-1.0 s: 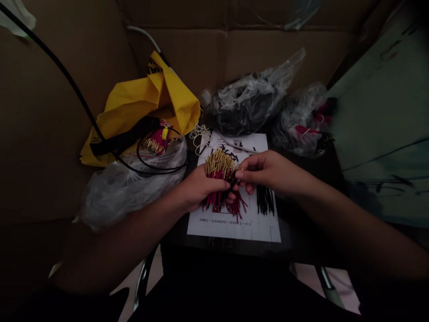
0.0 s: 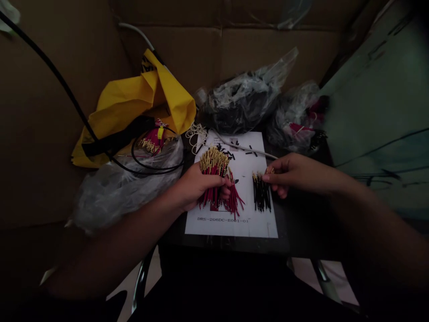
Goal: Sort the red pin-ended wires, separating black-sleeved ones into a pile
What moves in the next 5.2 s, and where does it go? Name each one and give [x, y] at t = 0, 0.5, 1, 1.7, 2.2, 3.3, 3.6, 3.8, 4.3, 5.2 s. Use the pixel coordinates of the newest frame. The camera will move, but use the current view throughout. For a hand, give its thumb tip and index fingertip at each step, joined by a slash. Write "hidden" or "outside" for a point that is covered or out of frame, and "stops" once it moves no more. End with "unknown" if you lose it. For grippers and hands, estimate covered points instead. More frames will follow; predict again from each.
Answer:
large bundle of red pin-ended wires: [214, 172] [214, 171] [212, 169] [204, 164] [218, 171] [246, 170] [243, 170] [237, 167] [228, 158] [224, 155]
few black-sleeved wires: [259, 184] [251, 185] [249, 181] [249, 181] hidden hidden hidden hidden hidden hidden
single red wire with black sleeve: hidden hidden hidden hidden hidden [260, 173] [262, 175] [274, 171] [262, 188] [264, 190]
single black-sleeved wire: hidden hidden hidden hidden hidden hidden hidden [246, 219] [232, 219] [232, 219]
left hand: [229, 182]/[228, 181] [229, 182]/[230, 182] [226, 180]/[228, 181] [217, 170]/[220, 171] [232, 181]/[237, 183] [266, 180]/[267, 172] [261, 179]/[262, 174] [254, 175]/[254, 175] [245, 163]/[243, 163] [242, 159]/[240, 159]
right hand: [261, 180]/[269, 186] [258, 177]/[269, 183] [261, 167]/[271, 179] [254, 171]/[241, 169] [257, 176]/[251, 174] [263, 173]/[264, 178] [275, 160]/[273, 168] [284, 155]/[284, 166] [261, 179]/[269, 189] [263, 175]/[264, 178]

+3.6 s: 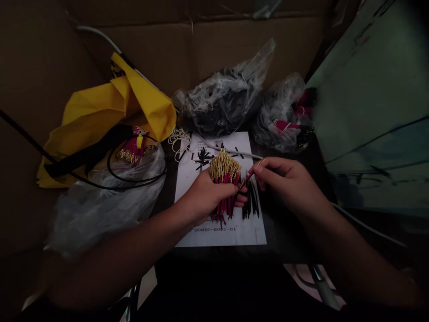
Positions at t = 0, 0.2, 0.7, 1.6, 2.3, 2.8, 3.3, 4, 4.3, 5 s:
large bundle of red pin-ended wires: [224, 179] [217, 176] [206, 168] [202, 165] [188, 155] [192, 157] [191, 157] [193, 158] [193, 158] [208, 175]
single red wire with black sleeve: [245, 182] [258, 177] [248, 194] [248, 197] [225, 197] [222, 189] hidden hidden hidden hidden
single black-sleeved wire: hidden [232, 229] [218, 230] [218, 230] [218, 230] [218, 230] [218, 232] hidden hidden hidden
left hand: [242, 188]/[243, 182] [235, 185]/[235, 184] [224, 173]/[223, 171] [221, 168]/[220, 167] [205, 155]/[206, 154] [207, 157]/[209, 156] [207, 157]/[206, 154] [209, 159]/[210, 158] [208, 160]/[211, 159] [227, 182]/[230, 182]
right hand: [255, 167]/[255, 175] [265, 162]/[267, 172] [245, 186]/[255, 196] [245, 184]/[247, 185] [210, 187]/[211, 181] [241, 188]/[236, 173] [231, 225]/[229, 224] [258, 206]/[264, 212] [236, 213]/[240, 207] [238, 178]/[235, 174]

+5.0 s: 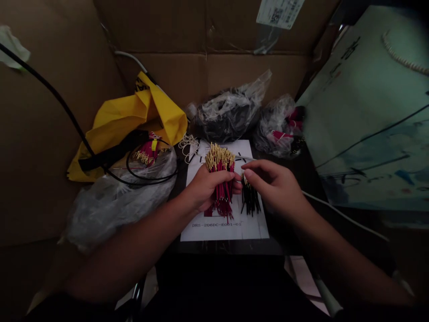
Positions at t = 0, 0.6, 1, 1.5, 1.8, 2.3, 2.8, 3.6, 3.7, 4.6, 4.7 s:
large bundle of red pin-ended wires: [221, 171] [228, 177] [226, 176] [219, 175] [207, 179] [204, 185] [201, 189] [182, 188] [184, 189] [199, 193] [199, 193]
small bunch of red pin-ended wires: hidden hidden hidden hidden [222, 185] [222, 186] [220, 187] [219, 194] [219, 195] hidden hidden
left hand: [237, 176]/[239, 177] [244, 185]/[245, 181] [242, 182]/[243, 183] [234, 183]/[239, 173] [221, 188]/[225, 173] [221, 190]/[222, 174] [218, 190]/[218, 179] [200, 187]/[199, 185] [202, 190]/[202, 188] [217, 197]/[217, 188] [218, 197]/[217, 190]
right hand: [246, 173]/[243, 171] [240, 180]/[241, 183] [253, 174]/[255, 179] [231, 175]/[231, 181] [219, 178]/[221, 182] [219, 179]/[225, 183] [216, 180]/[224, 187] [216, 186]/[224, 190] [217, 183]/[223, 185] [207, 180]/[216, 184] [209, 177]/[216, 181]

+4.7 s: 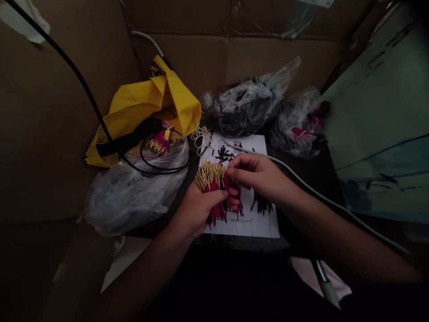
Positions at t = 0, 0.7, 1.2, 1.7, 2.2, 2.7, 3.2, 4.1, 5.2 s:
large bundle of red pin-ended wires: [212, 186] [212, 188] [211, 190] [219, 194] [217, 193] [214, 190] [209, 189] [204, 186] [206, 187]
single black-sleeved wire: [225, 179] [231, 179] [262, 175] hidden hidden hidden hidden hidden hidden
few red pin-ended wires: hidden hidden hidden hidden [233, 194] [235, 191] [246, 193] [235, 191] hidden
left hand: [233, 192]/[231, 185] [234, 189]/[231, 179] [232, 192]/[227, 185] [240, 199]/[234, 186] [238, 201]/[234, 179] [233, 195]/[233, 182] [230, 192]/[224, 183] [223, 189]/[215, 175] [223, 191]/[219, 181]
right hand: [226, 171]/[231, 176] [239, 168]/[240, 173] [265, 159]/[264, 164] [239, 191]/[237, 196] [230, 192]/[237, 201] [232, 184]/[238, 193] [246, 181]/[251, 189] [229, 182]/[236, 188] [219, 185]/[221, 188]

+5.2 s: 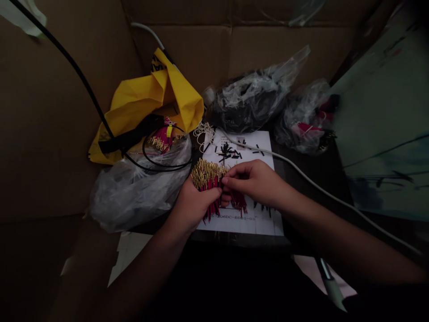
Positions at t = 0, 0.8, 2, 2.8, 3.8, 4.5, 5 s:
large bundle of red pin-ended wires: [208, 184] [212, 190] [217, 190] [217, 190] [225, 191] [222, 192] [218, 191]
single black-sleeved wire: hidden hidden [236, 192] [262, 188] hidden hidden hidden
single black-sleeved wire: hidden hidden hidden hidden [243, 186] [262, 180] [260, 193]
left hand: [226, 188]/[222, 178] [230, 194]/[229, 184] [236, 194]/[234, 185] [237, 196]/[237, 198] [244, 197]/[242, 186] [244, 198]/[240, 196] [238, 194]/[238, 196]
right hand: [222, 182]/[224, 186] [226, 189]/[227, 192] [233, 194]/[238, 194] [265, 179]/[268, 180] [249, 185]/[247, 185] [274, 161]/[274, 166] [269, 168]/[272, 167]

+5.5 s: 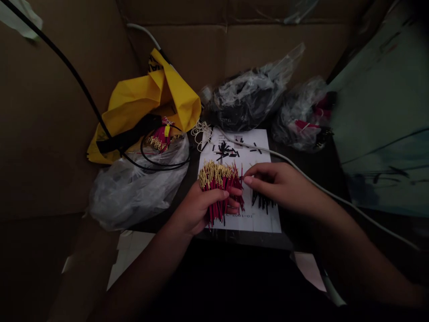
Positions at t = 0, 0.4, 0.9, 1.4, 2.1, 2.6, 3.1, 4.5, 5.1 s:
large bundle of red pin-ended wires: [216, 187] [219, 188] [217, 186] [217, 187] [217, 186] [214, 183] [196, 182] [192, 183] [191, 183]
small bunch of red and black wires: hidden hidden [234, 186] [234, 189] [235, 188] [235, 185] [230, 177] [257, 188] hidden
left hand: [231, 193]/[237, 191] [234, 197]/[239, 185] [234, 192]/[236, 180] [236, 194]/[236, 180] [236, 190]/[237, 177] [233, 182]/[230, 173] [217, 178]/[217, 176] [210, 181]/[209, 181] [209, 182]/[210, 183]
right hand: [246, 179]/[245, 183] [230, 187]/[231, 191] [234, 182]/[240, 187] [230, 186]/[236, 191] [229, 183]/[235, 189] [232, 180]/[234, 184] [227, 166]/[231, 170] [261, 192]/[271, 197] [243, 185]/[249, 194]

